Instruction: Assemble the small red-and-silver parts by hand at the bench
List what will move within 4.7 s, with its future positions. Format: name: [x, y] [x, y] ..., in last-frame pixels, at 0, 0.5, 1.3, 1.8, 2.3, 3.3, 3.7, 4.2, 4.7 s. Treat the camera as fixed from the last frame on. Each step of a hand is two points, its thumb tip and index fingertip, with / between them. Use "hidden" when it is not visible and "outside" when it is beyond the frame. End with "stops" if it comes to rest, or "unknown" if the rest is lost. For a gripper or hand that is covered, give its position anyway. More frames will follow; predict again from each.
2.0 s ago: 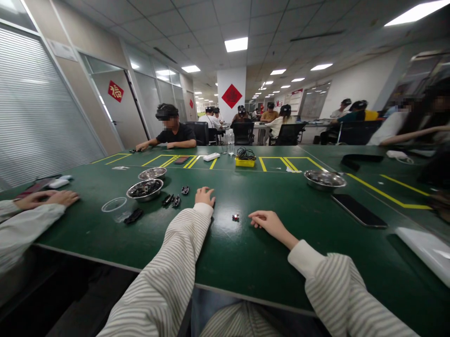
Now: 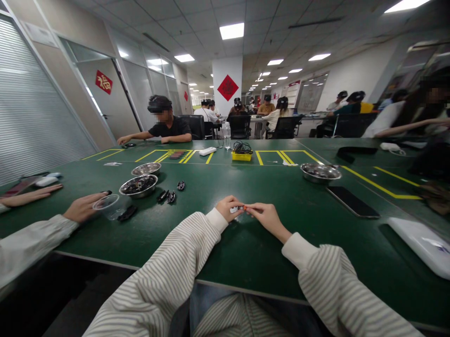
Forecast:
small silver-and-black metal part: [238, 208] [237, 208] [234, 209] [236, 213] [237, 207] [240, 209] [242, 210] [225, 201] [212, 194]
small red cap: [245, 208] [229, 201] [205, 190] [222, 197] [245, 206] [245, 210] [247, 209] hidden hidden
left hand: [244, 211]/[244, 206] [228, 200]/[230, 198] [236, 211]/[241, 204] [206, 192]/[207, 191] [245, 209]/[246, 206] [244, 212]/[246, 207] [245, 212]/[250, 206] [204, 190]/[205, 188] [217, 195]/[218, 187]

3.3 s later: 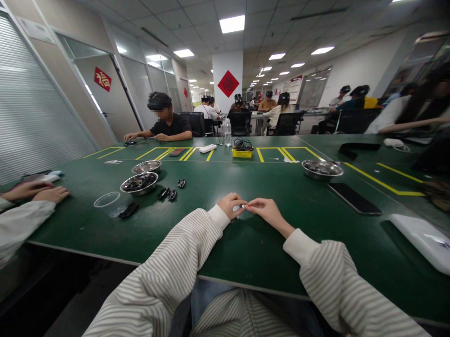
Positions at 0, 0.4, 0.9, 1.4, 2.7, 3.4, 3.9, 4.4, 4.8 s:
small silver-and-black metal part: [240, 206] [242, 207] [226, 198] [213, 192] [241, 203] [235, 206] [241, 205] stops
left hand: [245, 209]/[247, 204] [246, 209]/[250, 203] [204, 187]/[206, 185] [218, 192]/[219, 184] [248, 205]/[251, 197] [243, 216]/[241, 204] [245, 208]/[245, 205] stops

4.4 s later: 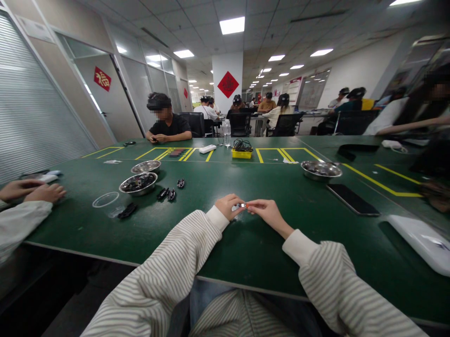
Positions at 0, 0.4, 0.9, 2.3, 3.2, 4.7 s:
left hand: [245, 209]/[245, 205] [245, 210]/[247, 205] [208, 192]/[208, 190] [204, 191]/[204, 189] [238, 215]/[238, 203] [243, 210]/[245, 205]
right hand: [249, 209]/[246, 205] [249, 207]/[247, 206] [249, 209]/[246, 211] [252, 207]/[265, 211] [247, 210]/[252, 212] [249, 210]/[246, 208]

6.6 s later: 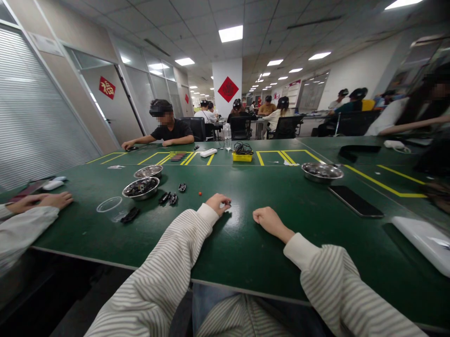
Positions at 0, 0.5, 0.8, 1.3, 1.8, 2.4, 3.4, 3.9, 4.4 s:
small silver-and-black metal part: [226, 207] [233, 213] [233, 213] [235, 212] [239, 214] [238, 214] [242, 211] [240, 209] hidden
small red cap: [200, 193] [214, 200] [223, 204] [241, 213] [245, 214] [245, 216] [247, 212] [245, 209] hidden
left hand: [227, 206]/[229, 201] [204, 193]/[205, 192] [232, 202]/[234, 198] [240, 217]/[239, 206] [240, 218]/[239, 215] [242, 219]/[241, 216] [244, 214]/[245, 210] [243, 212]/[244, 208] [236, 207]/[239, 204]
right hand: [261, 219]/[259, 225] [259, 220]/[258, 228] [260, 220]/[257, 227] [259, 213]/[255, 219] [247, 215]/[244, 215] [248, 218]/[248, 218] [250, 213]/[249, 216] [250, 212]/[247, 212] [250, 214]/[243, 209]

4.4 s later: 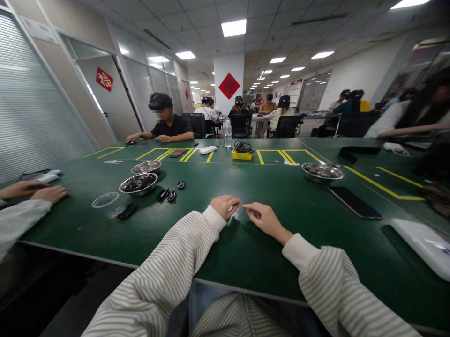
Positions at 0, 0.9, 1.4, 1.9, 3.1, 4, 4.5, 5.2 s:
small silver-and-black metal part: hidden hidden [231, 211] [232, 212] [236, 212] [240, 209] stops
small red cap: hidden hidden [194, 191] [211, 192] hidden [245, 209] stops
left hand: [235, 205]/[238, 202] [193, 194]/[194, 184] [228, 207]/[230, 200] [210, 193]/[213, 192] [236, 215]/[240, 210] [242, 213]/[244, 207] stops

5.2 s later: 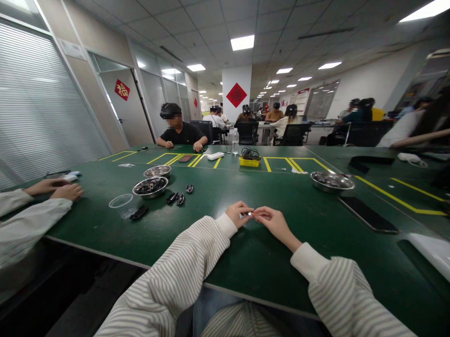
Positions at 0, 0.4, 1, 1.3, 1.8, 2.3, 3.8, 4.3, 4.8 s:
small silver-and-black metal part: [248, 214] [248, 214] [239, 209] [234, 207] [228, 204] [249, 223] [245, 216] [249, 214] [250, 213]
small red cap: [254, 214] [253, 214] [230, 203] [220, 198] [205, 191] hidden [256, 217] [256, 215] [256, 213]
left hand: [252, 216]/[253, 211] [253, 218]/[255, 210] [218, 197]/[219, 195] [206, 198]/[206, 196] [230, 206]/[231, 201] [222, 198]/[221, 192] [250, 221]/[251, 219] [252, 218]/[253, 214] [254, 217]/[254, 213]

